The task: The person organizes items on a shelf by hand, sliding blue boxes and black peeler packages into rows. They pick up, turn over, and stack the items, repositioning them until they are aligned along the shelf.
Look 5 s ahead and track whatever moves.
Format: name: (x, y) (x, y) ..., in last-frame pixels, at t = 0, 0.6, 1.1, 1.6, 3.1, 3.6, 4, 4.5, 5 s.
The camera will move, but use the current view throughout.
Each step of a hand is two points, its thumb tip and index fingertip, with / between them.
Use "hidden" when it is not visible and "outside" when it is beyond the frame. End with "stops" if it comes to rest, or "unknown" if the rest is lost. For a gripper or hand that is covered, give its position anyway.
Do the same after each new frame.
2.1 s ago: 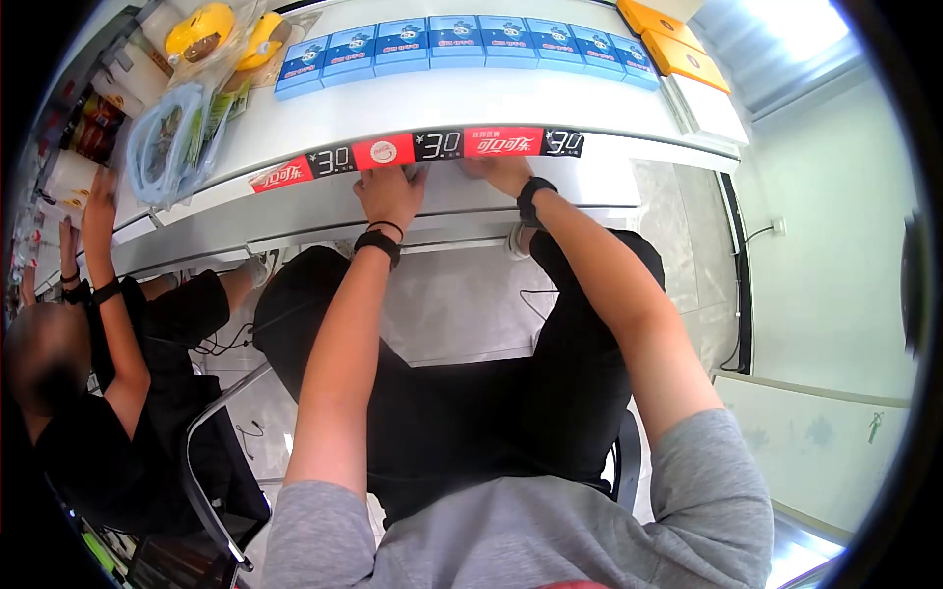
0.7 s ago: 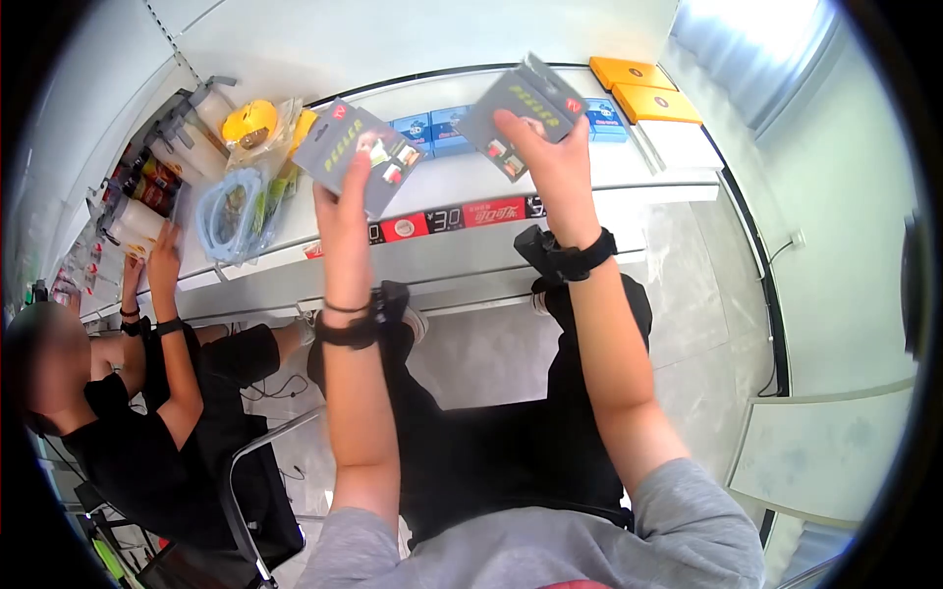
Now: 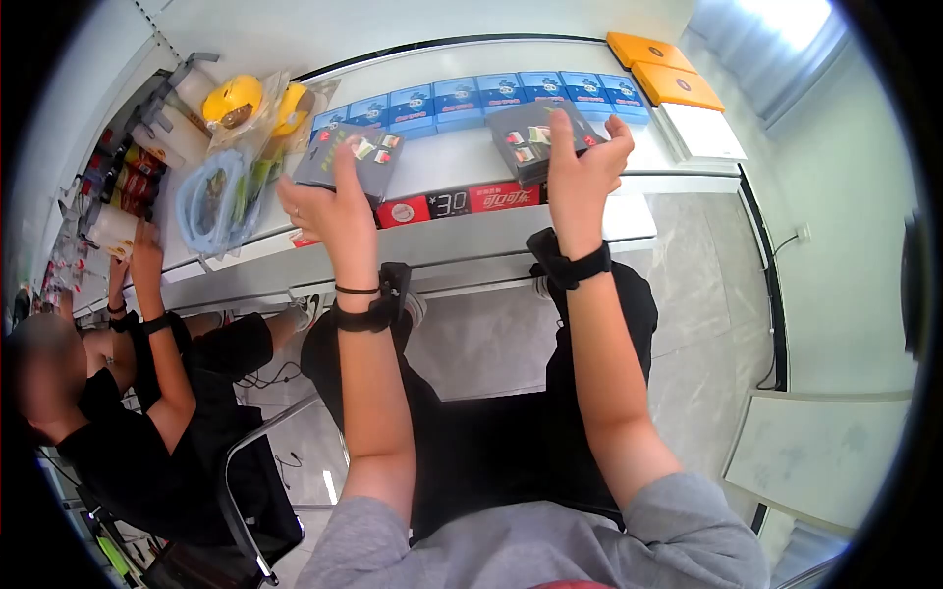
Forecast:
black peeler package stack: (351, 162) (381, 173) (417, 157) (414, 144) (337, 175) (332, 185) (338, 177) (318, 189) (318, 189)
black peeler package stack: hidden hidden (414, 179) (412, 166) (420, 151) (420, 151) (420, 151) (420, 151) (338, 138)
black peeler package stack: hidden hidden (420, 195) (417, 180) (425, 171) stops
black peeler package stack: (542, 137) (533, 138) (496, 134) (491, 129) (605, 144) (599, 151) (598, 148) (613, 154) (613, 154)
black peeler package stack: hidden hidden (498, 157) (494, 152) (495, 140) (495, 140) (495, 140) (495, 140) (595, 97)
left hand: (347, 141)/(280, 176) (407, 204)/(347, 142) (434, 203)/(380, 128) (427, 183)/(400, 124) (331, 187)/(318, 157) (346, 204)/(319, 170) (360, 183)/(327, 162) (410, 173)/(393, 129) (335, 171)/(329, 135)
right hand: (551, 115)/(614, 117) (539, 133)/(571, 117) (522, 176)/(540, 128) (512, 170)/(525, 109) (618, 155)/(614, 127) (617, 174)/(604, 143) (589, 168)/(583, 138) (536, 160)/(526, 116) (619, 131)/(617, 106)

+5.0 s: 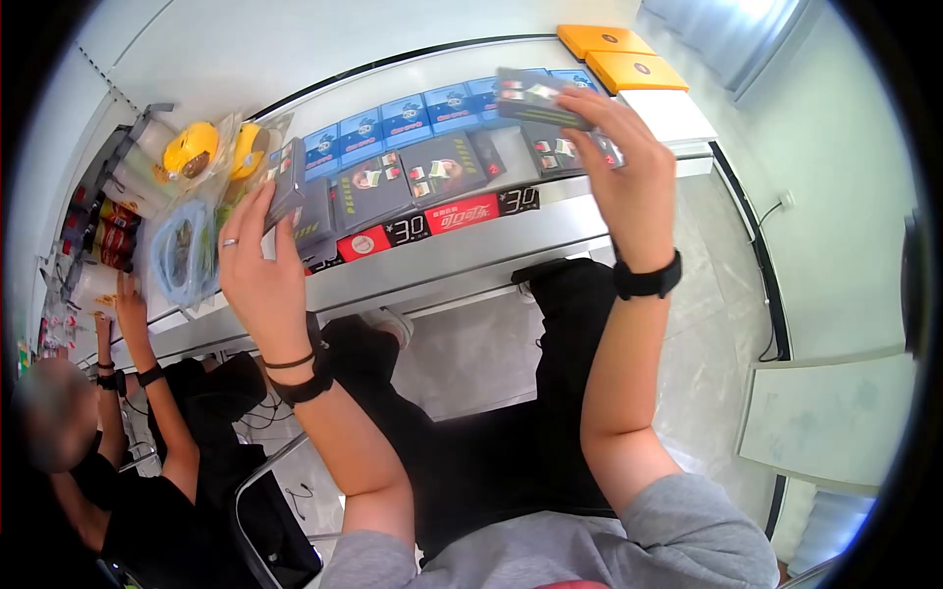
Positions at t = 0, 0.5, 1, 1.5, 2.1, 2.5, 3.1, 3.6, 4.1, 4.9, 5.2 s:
black peeler package stack: (284, 181) (295, 208) stops
black peeler package stack: (370, 191) (370, 191) (370, 191) (366, 198) (361, 201) (390, 203) (515, 364) (434, 284) (407, 257) stops
black peeler package stack: (539, 97) (554, 129) stops
black peeler package stack: (446, 166) (446, 166) (446, 166) (446, 166) (446, 166) (446, 166) (446, 166) (438, 178) (418, 244) (437, 253) (449, 244)
left hand: (286, 214)/(274, 180) (317, 226)/(293, 203) (380, 204)/(358, 175) (411, 218)/(392, 173) (410, 219)/(400, 177) (422, 222)/(428, 177) (503, 361)/(523, 330) (413, 262)/(413, 244) (408, 280)/(399, 249) (425, 284)/(408, 245) (437, 285)/(426, 246)
right hand: (568, 130)/(561, 103) (687, 220)/(681, 206) unknown

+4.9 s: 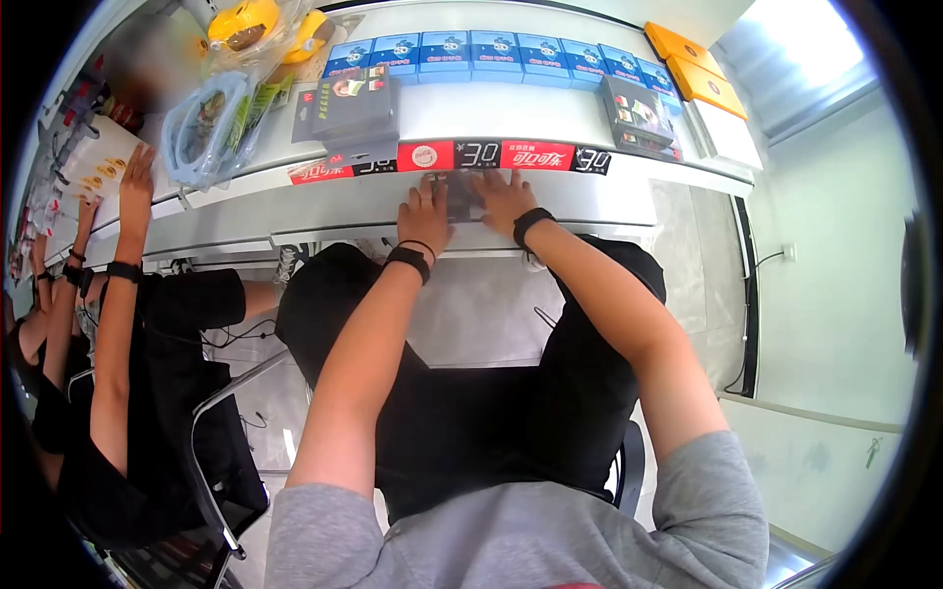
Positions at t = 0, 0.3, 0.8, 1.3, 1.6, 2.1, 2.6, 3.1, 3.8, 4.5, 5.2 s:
black peeler package stack: (638, 110) (638, 110) (638, 110) (638, 110) (638, 110) (638, 110) (638, 110) (638, 110) (638, 110) (607, 115) (512, 197)
left hand: (446, 224)/(440, 180) (460, 228)/(459, 186) (436, 217)/(454, 178) (434, 221)/(460, 176) (447, 227)/(459, 178) (479, 231)/(449, 178) (440, 224)/(442, 174) (435, 209)/(446, 183) (441, 208)/(450, 179) (442, 206)/(453, 181) (433, 212)/(444, 180)
right hand: (487, 207)/(479, 178) (487, 211)/(484, 182) (480, 209)/(474, 183) (472, 212)/(485, 191) (474, 207)/(479, 184) (473, 209)/(490, 193) (477, 214)/(481, 183) (488, 208)/(474, 181) (473, 235)/(466, 210) (599, 146)/(604, 117) (525, 188)/(524, 176)

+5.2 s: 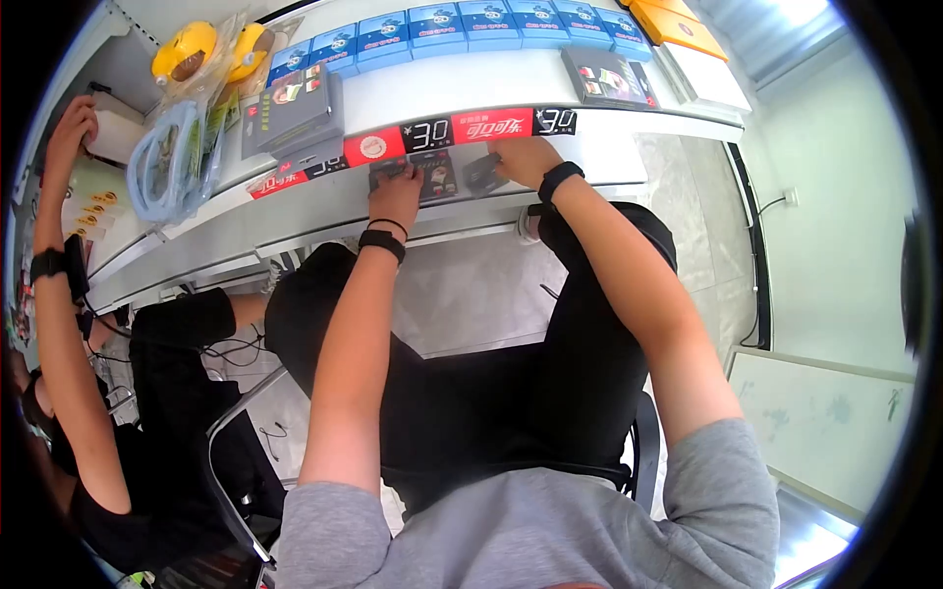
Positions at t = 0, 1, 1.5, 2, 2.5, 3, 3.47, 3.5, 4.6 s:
black peeler package stack: (284, 128) (284, 128) (284, 128) (284, 128) (284, 128) (284, 128) (284, 128) (284, 128) (335, 139)
black peeler package stack: (609, 78) (609, 78) (609, 78) (608, 106) (583, 153) (514, 166) stops
left hand: (410, 200)/(416, 165) (410, 202)/(417, 167) (418, 186)/(419, 168) (410, 197)/(416, 167) (415, 187)/(417, 166) (410, 197)/(416, 166) (419, 190)/(419, 155) (425, 188)/(424, 154) (318, 106)/(254, 100)
right hand: (499, 161)/(496, 149) (488, 186)/(484, 172) (444, 210)/(431, 191) (624, 152)/(611, 125) (604, 169)/(613, 149) (527, 187)/(519, 176) (557, 163)/(552, 163) (563, 168)/(564, 170) (355, 142)/(348, 118)

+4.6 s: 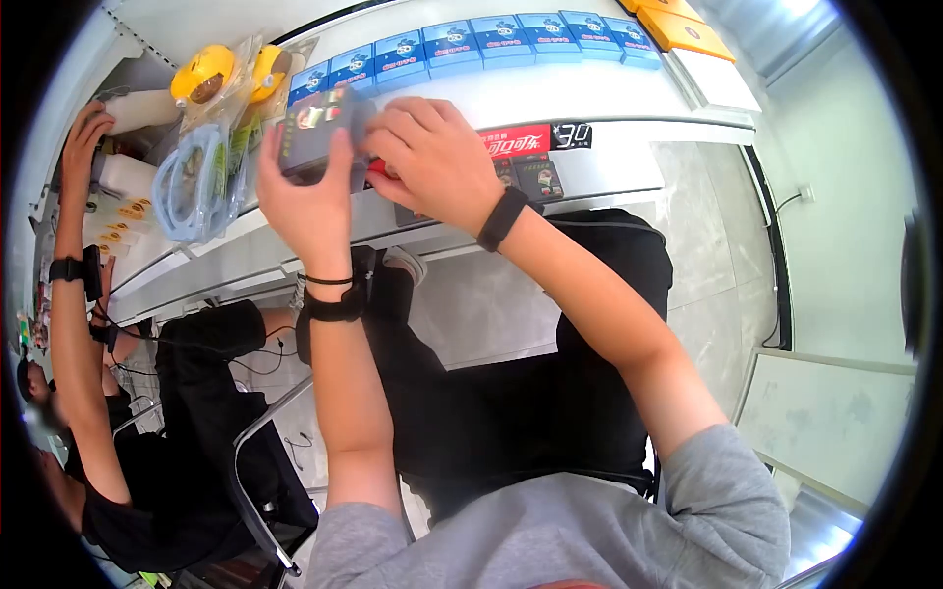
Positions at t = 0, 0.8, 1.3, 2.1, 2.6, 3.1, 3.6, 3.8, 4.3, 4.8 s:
black peeler package stack: (358, 159) (506, 219) hidden hidden hidden hidden hidden hidden hidden (578, 174)
black peeler package stack: (317, 133) (555, 287) (376, 190) hidden hidden hidden hidden hidden hidden (376, 214)
left hand: (341, 129)/(277, 124) (545, 335)/(557, 270) (388, 213)/(379, 174) (393, 232)/(388, 183) (395, 226)/(390, 183) (397, 229)/(392, 183) (397, 229)/(391, 186) (397, 230)/(391, 185) (404, 230)/(390, 178) (411, 114)/(388, 84)
right hand: (379, 164)/(371, 140) (529, 222)/(520, 212) (581, 151)/(587, 136) (573, 193)/(581, 160) (573, 195)/(555, 150) (571, 198)/(547, 152) (568, 198)/(549, 151) (568, 197)/(549, 151) (572, 199)/(550, 154) (461, 242)/(442, 223)

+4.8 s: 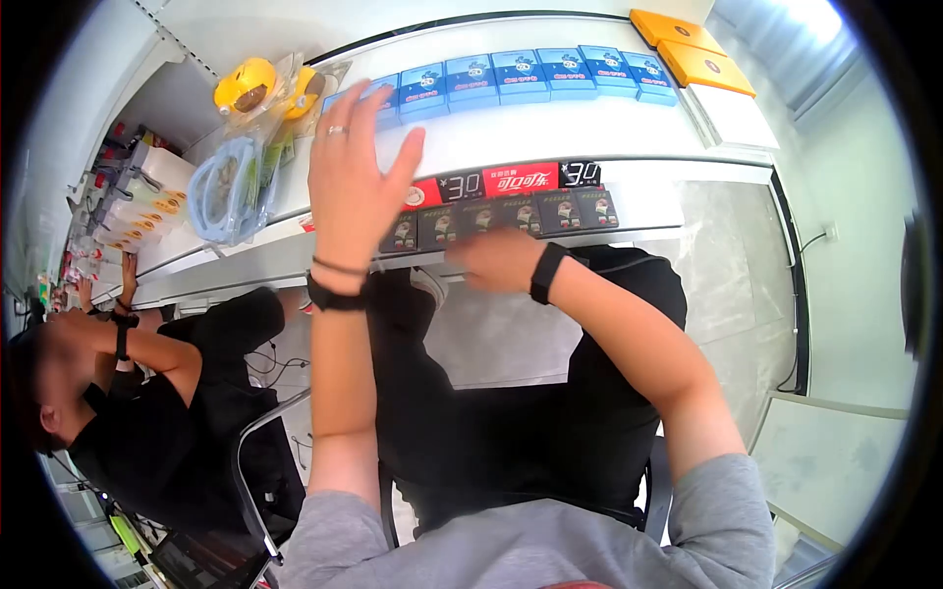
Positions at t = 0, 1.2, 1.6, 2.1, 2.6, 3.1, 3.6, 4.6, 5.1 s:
pair of small blue boxes: (361, 106) (434, 291) (421, 242) (412, 208) (416, 210) (409, 213) stops
left hand: (424, 148)/(403, 120) (409, 302)/(434, 278) (410, 203)/(405, 195) (414, 212)/(404, 205) (409, 204)/(401, 206) (404, 205)/(397, 199) (412, 227)/(407, 216) (410, 226)/(404, 207) (411, 222)/(397, 203)
right hand: (473, 268)/(457, 249) (493, 307)/(489, 298) (488, 266)/(491, 260) (491, 267)/(496, 260) (460, 225)/(451, 213) (440, 224)/(435, 212) (444, 248)/(433, 204) stops

